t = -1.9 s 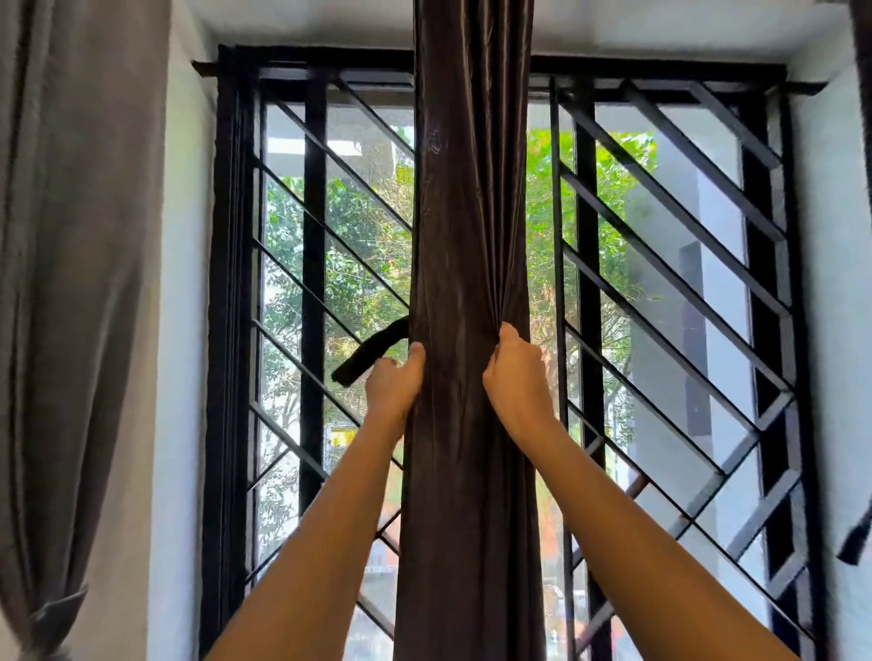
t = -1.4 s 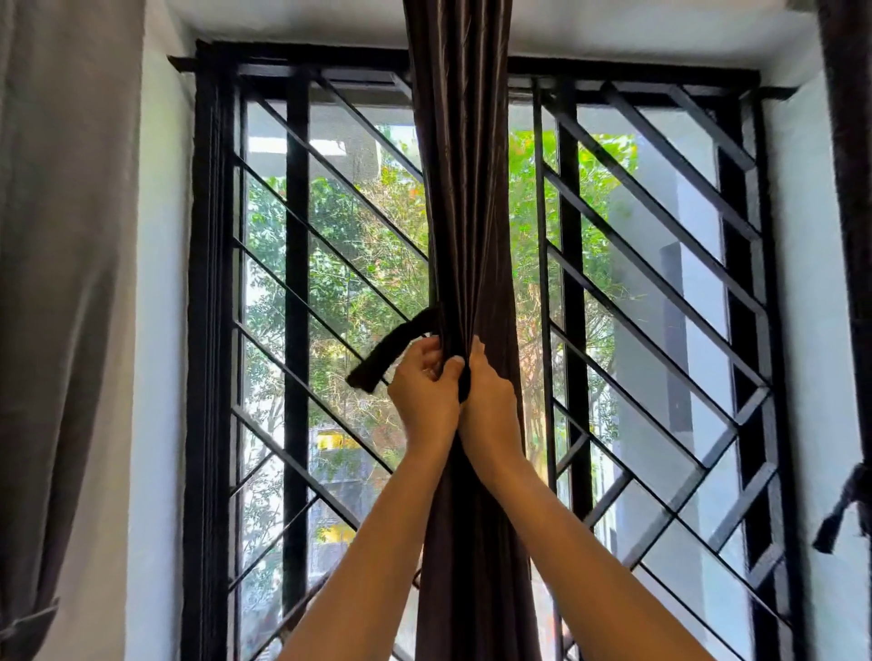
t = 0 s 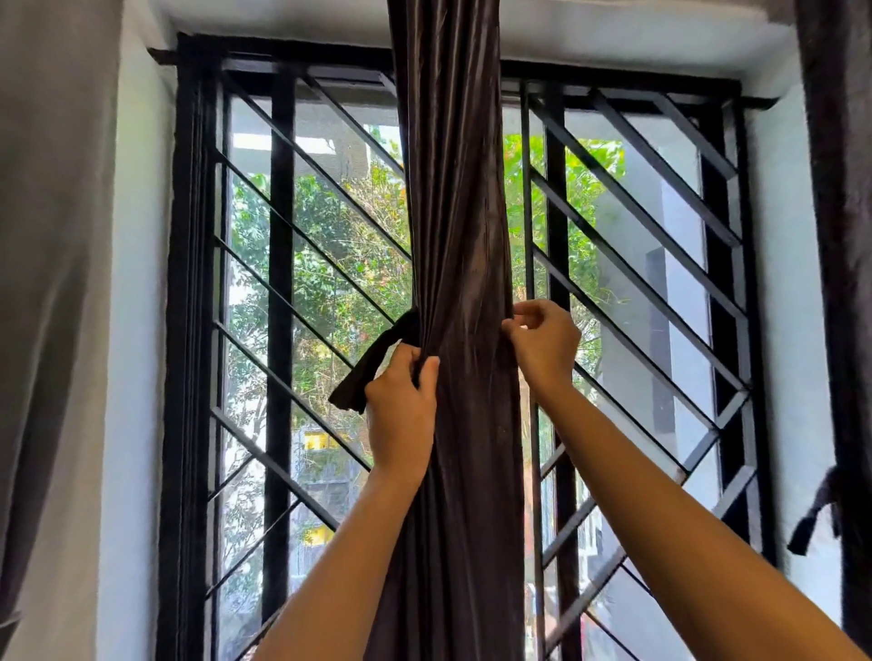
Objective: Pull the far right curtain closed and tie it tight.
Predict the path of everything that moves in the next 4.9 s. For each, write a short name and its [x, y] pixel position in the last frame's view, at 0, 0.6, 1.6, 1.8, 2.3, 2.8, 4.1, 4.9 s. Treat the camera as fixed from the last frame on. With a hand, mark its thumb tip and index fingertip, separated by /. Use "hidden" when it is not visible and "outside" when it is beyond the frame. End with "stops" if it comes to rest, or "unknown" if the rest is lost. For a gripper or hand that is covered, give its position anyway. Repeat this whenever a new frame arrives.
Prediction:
dark brown curtain: [463, 334] [452, 327] [452, 302] [448, 299] [450, 296] [451, 302] stops
dark fabric curtain tieback: [373, 360] [373, 360] [446, 322] [449, 321] [456, 314] [454, 319] [450, 320] [447, 321]
left hand: [432, 354]/[426, 359] [444, 374]/[439, 356] [441, 388]/[429, 324] [437, 385]/[421, 325] [433, 315]/[448, 339] [420, 306]/[430, 350] [423, 308]/[420, 330] [415, 315]/[431, 358]
right hand: [508, 323]/[514, 309] [468, 367]/[453, 339] [448, 328]/[436, 346] [434, 309]/[428, 328] [472, 306]/[456, 318] [479, 309]/[471, 325] [466, 313]/[472, 327] [470, 316]/[483, 320]

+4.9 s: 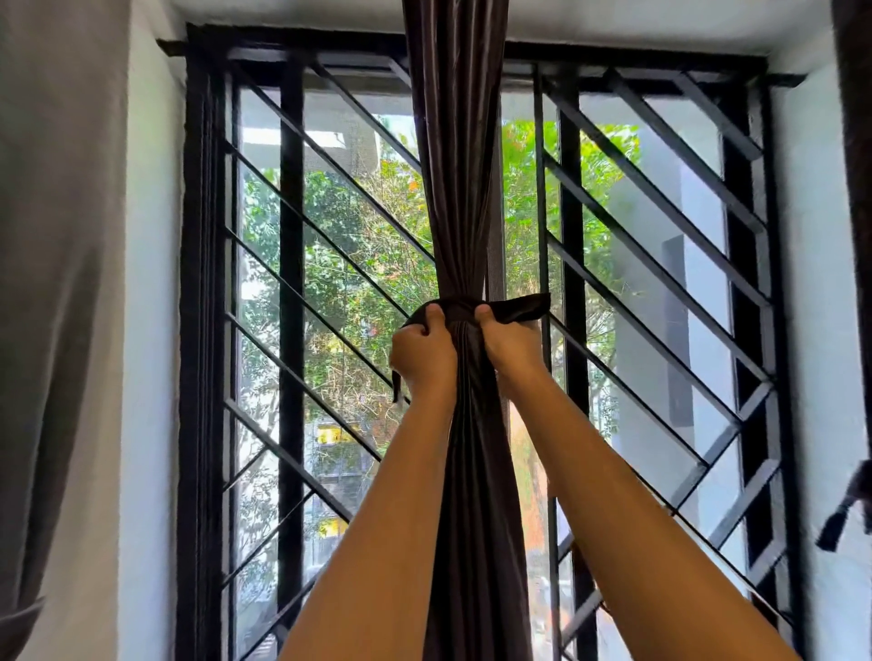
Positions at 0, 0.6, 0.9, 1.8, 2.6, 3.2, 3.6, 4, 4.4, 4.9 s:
dark brown curtain: [462, 293] [468, 291] [463, 288] [474, 269] [467, 285] [460, 276] [461, 272] [462, 278] [452, 286] [437, 291]
dark fabric curtain tieback: [461, 309] [471, 308] [466, 306] [482, 279] [475, 309] [469, 296] [479, 285] [472, 333] [456, 323] [446, 326]
left hand: [427, 304]/[444, 348] [438, 297]/[433, 324] [432, 295]/[446, 334] [492, 333]/[472, 320] [478, 334]/[466, 334] [488, 339]/[440, 299] [463, 295]/[452, 302] [470, 287]/[457, 321] [455, 299]/[432, 303] [446, 313]/[437, 327]
right hand: [483, 305]/[496, 310] [478, 304]/[482, 307] [477, 301]/[481, 307] [448, 287]/[460, 289] [488, 305]/[494, 315] [480, 288]/[489, 296] [511, 272]/[509, 283] [468, 346]/[465, 359] [454, 335]/[472, 356] [435, 314]/[439, 317]

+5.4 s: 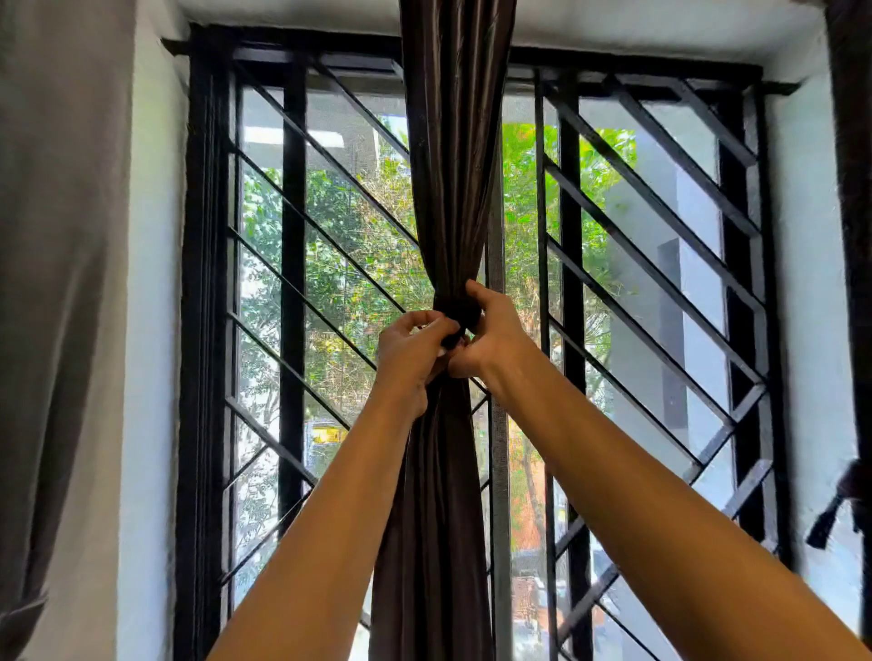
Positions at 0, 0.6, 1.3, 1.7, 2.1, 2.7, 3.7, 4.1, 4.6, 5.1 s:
dark brown curtain: [452, 286] [452, 287] [468, 280] [471, 277] [467, 285] [465, 292] [473, 289] [473, 289] [473, 289] hidden
dark fabric curtain tieback: [456, 311] [456, 312] [471, 316] [469, 313] [461, 316] [460, 324] [469, 335] [469, 335] [469, 335] hidden
left hand: [455, 325]/[447, 321] [455, 337]/[442, 331] [465, 297]/[459, 296] [459, 274]/[460, 272] [451, 250]/[461, 248] [452, 264]/[456, 261] [481, 286]/[455, 254] [594, 327]/[577, 304] [755, 335]/[734, 323] [861, 340]/[852, 321]
right hand: [453, 285]/[440, 304] [459, 287]/[451, 306] [440, 342]/[450, 327] [451, 347]/[472, 342] [457, 362]/[478, 354] [455, 383]/[472, 371] [482, 381]/[505, 372] [645, 358]/[656, 351] outside outside

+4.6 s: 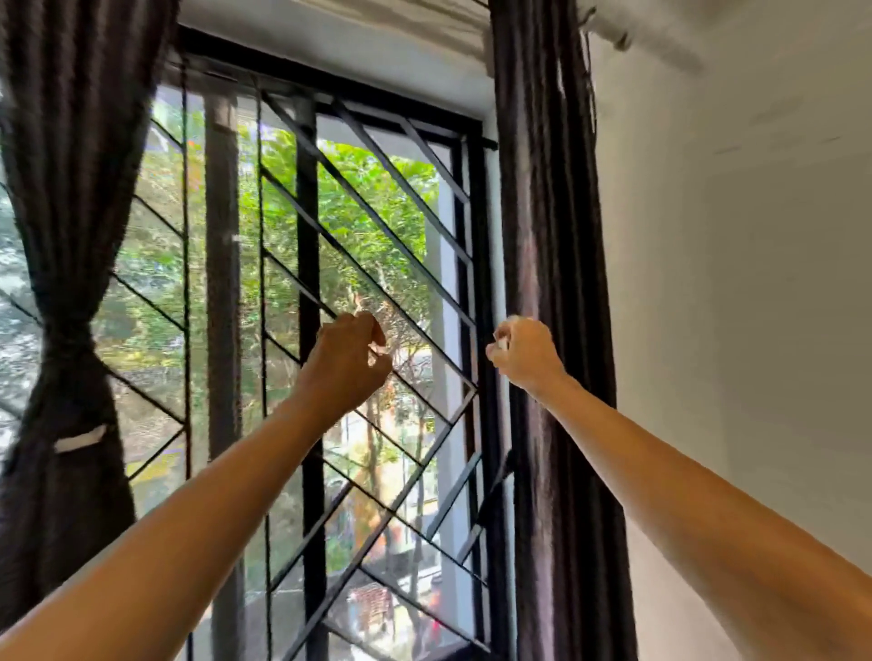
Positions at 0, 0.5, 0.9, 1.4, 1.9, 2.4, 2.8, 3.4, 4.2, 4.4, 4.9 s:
dark brown curtain: [570, 327] [570, 327] [570, 327] [549, 306] [542, 292] [533, 326] [543, 360] [556, 386] [554, 404] [554, 405] [555, 411]
left hand: [386, 358]/[377, 346] [481, 358]/[477, 342] [570, 325]/[552, 298] [567, 279]/[533, 259] [555, 298]/[556, 304] [544, 368]/[550, 373] [557, 416]/[572, 423] [582, 451]/[590, 455] [582, 468]/[563, 423] [580, 463]/[596, 472] [591, 459]/[594, 479]
right hand: [490, 346]/[498, 343] [579, 324]/[584, 318] [594, 298]/[595, 301] [565, 266]/[573, 259] [558, 295]/[557, 301] [552, 356]/[549, 364] [569, 416]/[556, 418] [588, 467]/[580, 478] [595, 472]/[574, 476] [596, 470]/[573, 464] [597, 477]/[575, 482]

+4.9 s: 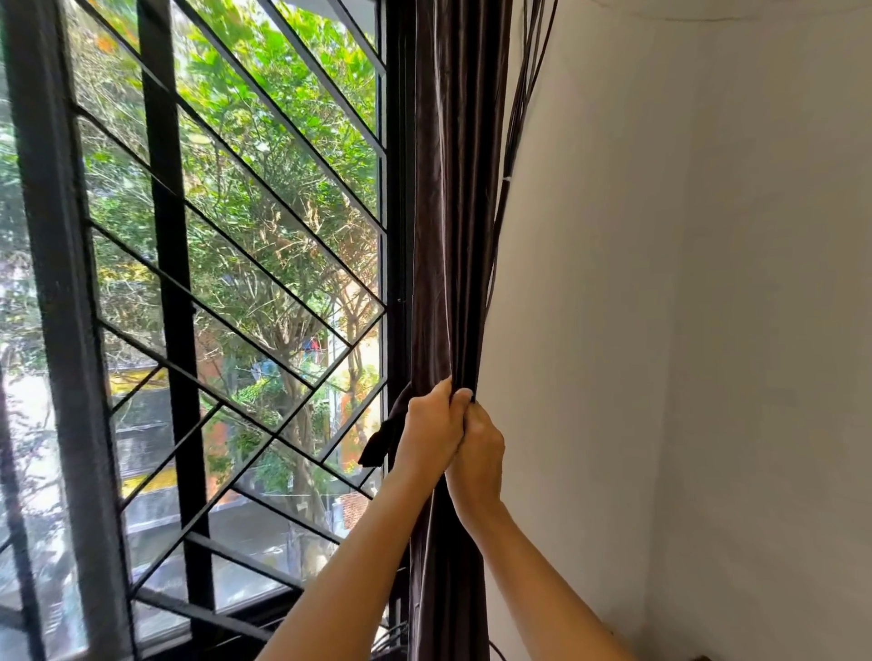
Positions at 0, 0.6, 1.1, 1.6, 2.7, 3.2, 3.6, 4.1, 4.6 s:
dark brown curtain: [448, 334] [438, 334] [431, 335] [429, 329] [431, 346] [431, 349] [431, 355] [434, 360] [422, 364]
left hand: [460, 387]/[459, 409] [435, 397]/[442, 390] [421, 406]/[427, 395] [439, 465]/[446, 433] [401, 445]/[416, 447] [413, 455]/[426, 442] [426, 447]/[427, 474] [424, 439]/[422, 467] [399, 448]/[402, 465]
right hand: [465, 407]/[439, 411] [413, 457]/[437, 413] [442, 453]/[421, 459] [438, 408]/[433, 411] [431, 435]/[428, 413] [430, 448]/[408, 434] [419, 462]/[401, 456] [411, 485]/[401, 470] [452, 428]/[478, 397]

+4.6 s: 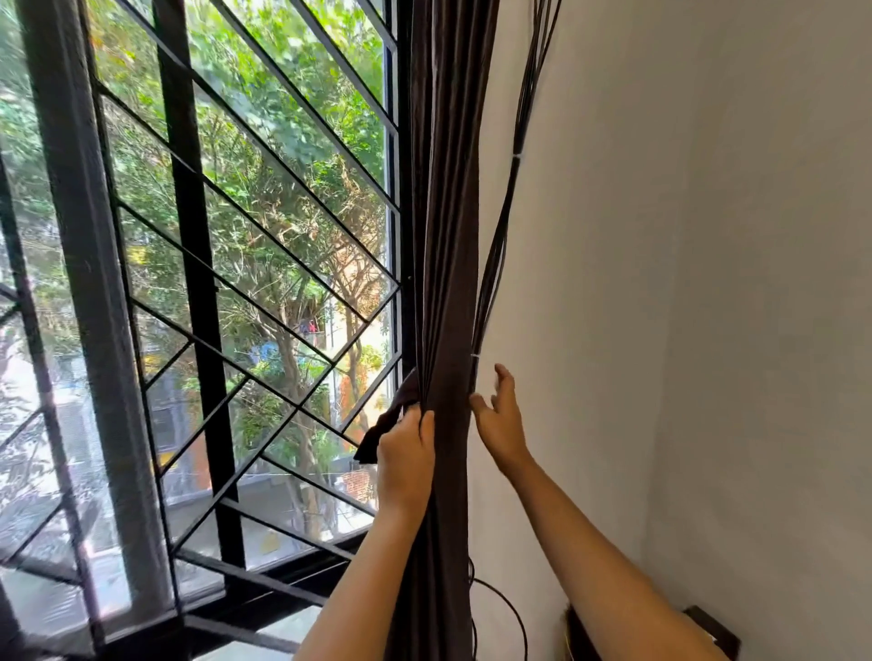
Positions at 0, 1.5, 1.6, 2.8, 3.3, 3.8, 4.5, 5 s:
dark brown curtain: [446, 334] [462, 333] [464, 332] [447, 326] [451, 326] [469, 329] stops
dark fabric curtain tieback: [386, 418] [386, 418] [446, 432] [457, 381] [463, 382] [498, 385] [490, 380] [484, 381]
left hand: [426, 411]/[428, 428] [453, 439]/[461, 433] [447, 444]/[458, 444] [420, 384]/[439, 395] [428, 375]/[434, 427] [442, 377]/[446, 436] [445, 372]/[458, 425] [449, 374]/[460, 420]
right hand: [472, 395]/[494, 366] [449, 405]/[450, 406] [435, 412]/[452, 408] [451, 375]/[446, 394] [461, 366]/[451, 389] [489, 378]/[476, 407] stops

